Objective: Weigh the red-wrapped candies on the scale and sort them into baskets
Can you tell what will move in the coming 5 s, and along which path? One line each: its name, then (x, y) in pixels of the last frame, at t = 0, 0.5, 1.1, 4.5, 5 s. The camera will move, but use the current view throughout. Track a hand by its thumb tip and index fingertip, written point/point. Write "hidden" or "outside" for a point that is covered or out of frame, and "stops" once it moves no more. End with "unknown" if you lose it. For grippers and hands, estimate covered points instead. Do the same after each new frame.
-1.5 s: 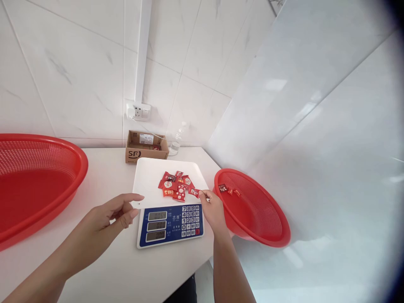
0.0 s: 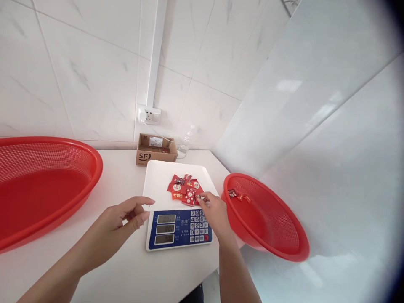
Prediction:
maroon candy with white label: (232, 194) (232, 194) (232, 194) (238, 200) (242, 201)
right hand: (198, 197)/(196, 195) (190, 198)/(185, 190) (179, 200)/(177, 189) (235, 198)/(238, 196) unknown

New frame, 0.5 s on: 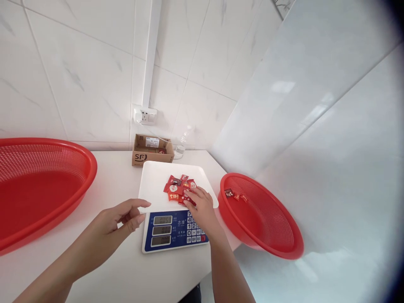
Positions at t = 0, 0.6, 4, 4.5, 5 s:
maroon candy with white label: (229, 193) (229, 193) (236, 201) (240, 202) (244, 203)
right hand: (188, 200)/(183, 192) (177, 202)/(174, 191) (234, 199)/(236, 197) unknown

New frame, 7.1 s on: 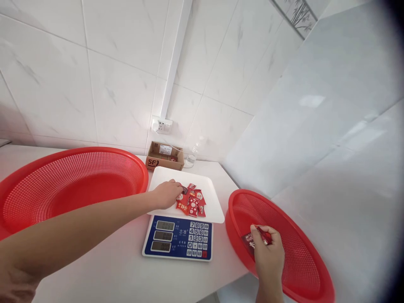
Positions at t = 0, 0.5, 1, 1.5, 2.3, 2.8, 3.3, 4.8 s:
red candy with round white emblem: (179, 195) (174, 190) (108, 197) (108, 197) hidden hidden hidden hidden
orange-red candy with yellow lettering: (182, 206) (182, 206) (182, 206) hidden hidden hidden (81, 207) (81, 207)
dark red candy with black and white picture: (184, 189) (184, 189) (184, 189) (184, 189) (184, 189) (183, 188) (83, 217) (83, 217)
left hand: (181, 201)/(182, 194) (177, 192)/(175, 187) (128, 180)/(132, 177) unknown
right hand: (252, 224)/(258, 230) (250, 223)/(255, 228) (248, 222)/(254, 227) (248, 221)/(252, 226) (245, 222)/(249, 226) stops

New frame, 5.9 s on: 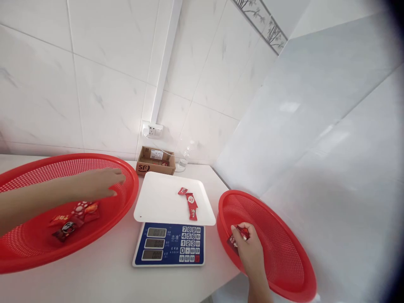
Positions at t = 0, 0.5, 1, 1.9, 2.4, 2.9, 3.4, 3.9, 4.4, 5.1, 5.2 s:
red candy with round white emblem: (191, 200) (191, 200) (191, 200) (192, 204) (178, 194) (88, 209) stops
maroon candy with white label: (233, 242) (234, 242) (234, 244) (234, 243) (235, 243) (235, 243) (235, 242) (235, 243) (228, 233) (159, 207) (157, 200)
left hand: (119, 193)/(120, 190) (187, 199)/(190, 191) (156, 182)/(156, 177) (193, 211)/(197, 203) (177, 201)/(179, 194) (113, 186)/(99, 190) (188, 218)/(194, 210) (181, 209)/(181, 204) (133, 198)/(139, 186) (160, 201)/(160, 193) (157, 197)/(155, 190)
right hand: (233, 225)/(238, 229) (233, 224)/(237, 228) (234, 226)/(238, 230) (233, 225)/(237, 229) (233, 226)/(238, 230) (234, 225)/(238, 230) (234, 226)/(238, 230) (234, 226)/(238, 230) (226, 215)/(231, 219) (160, 190)/(158, 189) (164, 190)/(162, 184)

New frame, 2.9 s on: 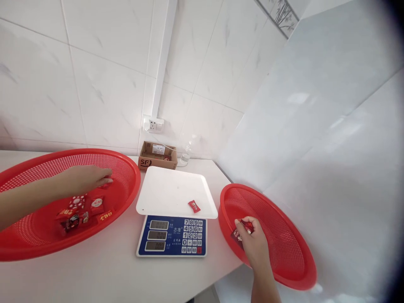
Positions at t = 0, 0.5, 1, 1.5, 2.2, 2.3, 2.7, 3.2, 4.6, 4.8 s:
maroon candy with white label: (237, 236) (237, 235) (236, 235) (230, 226) (159, 200) (158, 193) (149, 191) (153, 193) (163, 195) (162, 195)
orange-red candy with yellow lettering: hidden hidden hidden hidden hidden (163, 199) (178, 186) (178, 189) (173, 188) (173, 188)
orange-red candy with yellow lettering: hidden hidden hidden hidden (152, 192) (148, 190) (140, 187) (144, 190) (149, 203) (149, 205)
left hand: (115, 180)/(102, 184) (190, 212)/(195, 204) (182, 202)/(182, 198) (133, 192)/(140, 180) (160, 194)/(161, 187) (157, 190)/(156, 184) (151, 187)/(148, 179) (154, 190)/(151, 182) (164, 201)/(163, 202) (161, 196)/(166, 203)
right hand: (236, 219)/(240, 223) (236, 219)/(240, 223) (236, 219)/(241, 224) (228, 209)/(233, 212) (161, 184)/(159, 182) (165, 184)/(163, 178) (178, 189)/(177, 182) (179, 192)/(177, 187) (173, 193)/(173, 198) (173, 195)/(172, 205)

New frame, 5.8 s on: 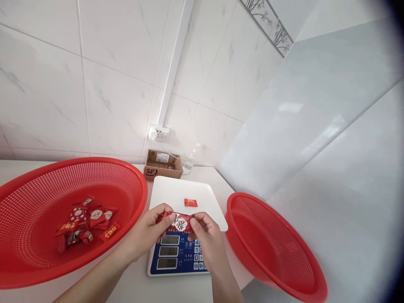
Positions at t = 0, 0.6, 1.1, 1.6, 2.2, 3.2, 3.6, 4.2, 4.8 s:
maroon candy with white label: (181, 222) (189, 217) stops
orange-red candy with yellow lettering: (165, 216) (162, 206) (172, 215) (181, 220) (180, 222) (183, 235) (181, 233) (175, 222) (167, 211)
left hand: (178, 213)/(172, 223) (169, 205)/(169, 207) (180, 218)/(176, 213) (180, 215)/(176, 223) (182, 219)/(177, 211) (181, 225)/(176, 224) (181, 221)/(177, 221) (179, 223)/(176, 224) (170, 211)/(167, 211)
right hand: (193, 216)/(189, 220) (198, 210)/(196, 217) (195, 210)/(190, 209) (188, 216)/(190, 224) (189, 219)/(187, 227) (190, 224)/(191, 241) (188, 230)/(190, 239) (192, 226)/(191, 227) (197, 220)/(192, 213)

